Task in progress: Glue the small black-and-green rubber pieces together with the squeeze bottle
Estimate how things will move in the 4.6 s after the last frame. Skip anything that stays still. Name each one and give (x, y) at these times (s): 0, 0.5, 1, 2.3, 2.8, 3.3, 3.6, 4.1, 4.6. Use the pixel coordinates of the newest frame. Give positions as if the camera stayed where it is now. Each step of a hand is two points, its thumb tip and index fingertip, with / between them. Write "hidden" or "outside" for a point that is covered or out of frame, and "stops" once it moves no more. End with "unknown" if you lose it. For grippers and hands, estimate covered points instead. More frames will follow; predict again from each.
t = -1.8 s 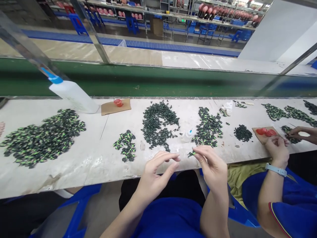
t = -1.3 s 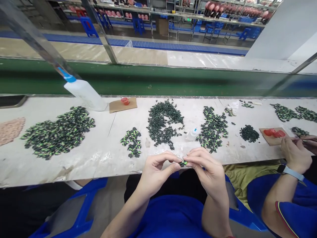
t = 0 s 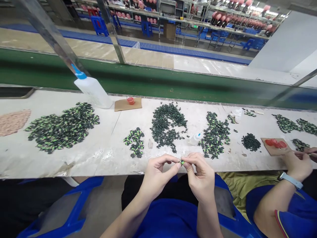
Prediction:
small glue squeeze bottle with blue tip: (195, 139) (195, 139) (195, 139) (197, 141) (198, 149) (189, 151) (182, 153) (179, 152) (179, 152)
small black-and-green rubber piece: (182, 162) (180, 157) (175, 157) hidden hidden hidden hidden hidden hidden
left hand: (180, 164)/(181, 164) (178, 159)/(179, 158) (176, 158)/(175, 159) (142, 134)/(144, 137) (153, 145)/(156, 150) (162, 158)/(163, 162) (162, 157)/(162, 158) stops
right hand: (185, 161)/(180, 162) (182, 157)/(177, 156) (178, 157)/(173, 157) (191, 146)/(199, 145) (201, 146)/(197, 147) (189, 146)/(189, 151) (184, 148)/(185, 155) (178, 148)/(180, 155) (178, 148)/(180, 155)

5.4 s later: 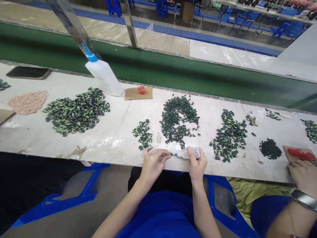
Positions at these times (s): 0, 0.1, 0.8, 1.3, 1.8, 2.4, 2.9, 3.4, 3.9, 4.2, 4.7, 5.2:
small glue squeeze bottle with blue tip: (189, 153) (189, 153) (198, 146) (206, 146) stops
small black-and-green rubber piece: (171, 154) (171, 155) (171, 155) (171, 155) (170, 155) (174, 153) (175, 155) (175, 165) (179, 174) (182, 169) (192, 170) hidden
left hand: (168, 153)/(169, 157) (168, 153)/(169, 157) (168, 154)/(170, 155) (167, 155)/(169, 155) (167, 155)/(169, 156) (170, 153)/(175, 152) (169, 154)/(175, 153) (170, 163)/(176, 164) (175, 172)/(181, 175) (177, 169)/(183, 167) (186, 173)/(192, 167) (143, 147)/(143, 145)
right hand: (189, 147)/(192, 158) (190, 148)/(192, 158) (196, 151)/(201, 143) (199, 147)/(220, 137) (186, 150)/(185, 149) (181, 155)/(181, 156) (178, 157)/(175, 156) (177, 169)/(177, 159) (180, 176)/(185, 167) (183, 172)/(192, 164) (194, 173)/(198, 171) (238, 153)/(237, 154)

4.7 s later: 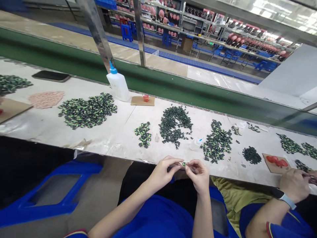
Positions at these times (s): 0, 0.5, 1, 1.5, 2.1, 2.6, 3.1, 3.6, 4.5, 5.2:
small glue squeeze bottle with blue tip: (197, 143) (197, 143) (197, 143) (192, 149) (186, 149) (183, 147) (182, 146) (182, 145) (196, 139) (195, 136)
small black-and-green rubber piece: hidden hidden hidden (168, 148) (167, 149) (168, 149) (168, 148) (168, 149) (168, 148) (163, 143)
left hand: (178, 165)/(183, 161) (142, 143)/(142, 142) (142, 144)/(140, 145) (168, 149)/(168, 151) (165, 149)/(166, 143) (165, 149)/(166, 142) (165, 148)/(166, 143) (165, 148)/(165, 144) (166, 148)/(168, 147) (162, 143)/(163, 142)
right hand: (185, 166)/(189, 165) (221, 151)/(221, 154) (191, 149)/(199, 144) (188, 153)/(192, 150) (185, 146)/(184, 152) (181, 145)/(181, 153) (181, 144)/(181, 152) (181, 144)/(182, 154) (190, 140)/(202, 138) (180, 141)/(179, 146)

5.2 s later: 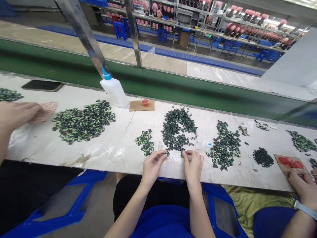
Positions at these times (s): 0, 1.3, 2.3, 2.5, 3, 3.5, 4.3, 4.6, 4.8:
small glue squeeze bottle with blue tip: (203, 145) (203, 145) (203, 145) (203, 145) (203, 145) (203, 145) (200, 153) (195, 158) (189, 157)
small black-and-green rubber piece: (167, 154) (175, 158) (175, 162) (175, 165) (178, 165) hidden hidden hidden hidden
left hand: (167, 155)/(167, 153) (172, 159)/(175, 158) (170, 162)/(175, 163) (171, 163)/(176, 165) (174, 165)/(180, 167) (156, 157)/(157, 155) (164, 159)/(167, 161) (166, 157)/(167, 154) (164, 157)/(167, 159)
right hand: (185, 150)/(185, 154) (179, 160)/(176, 159) (177, 165)/(174, 166) (177, 166)/(176, 163) (178, 168)/(177, 164) (222, 155)/(230, 152) (195, 156)/(200, 153) (197, 155)/(193, 155) (189, 153)/(189, 157)

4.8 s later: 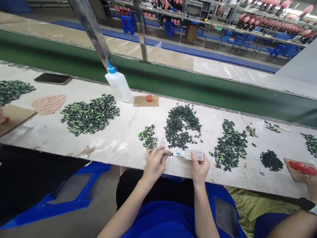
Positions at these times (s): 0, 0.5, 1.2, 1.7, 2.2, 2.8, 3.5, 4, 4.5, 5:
small glue squeeze bottle with blue tip: (192, 155) (189, 152) (189, 152) (188, 152) (189, 153) (188, 153) (206, 149) (208, 155) stops
right hand: (192, 151)/(191, 156) (190, 150)/(189, 155) (189, 149)/(188, 154) (190, 149)/(189, 155) (191, 149)/(190, 155) (189, 149)/(190, 156) (200, 150)/(215, 154) (198, 163)/(209, 168) (184, 153)/(182, 154) (180, 148)/(177, 150)

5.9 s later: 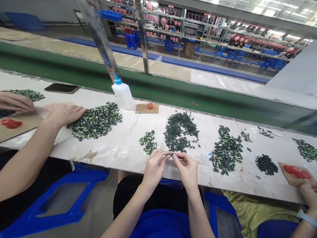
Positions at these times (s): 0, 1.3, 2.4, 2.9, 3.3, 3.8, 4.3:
small glue squeeze bottle with blue tip: (205, 157) (205, 157) (205, 157) (205, 160) (199, 161) (192, 158) (188, 155)
left hand: (168, 155)/(172, 154) (171, 165)/(177, 167) (158, 144)/(157, 147) (171, 157)/(171, 160) (170, 160)/(171, 165) (170, 159)/(171, 157) (170, 158)/(171, 158)
right hand: (174, 155)/(172, 155) (175, 167)/(179, 158) (205, 160)/(216, 153) (198, 161)/(207, 159) (200, 158)/(197, 161) (193, 155)/(191, 162) (190, 152)/(188, 161)

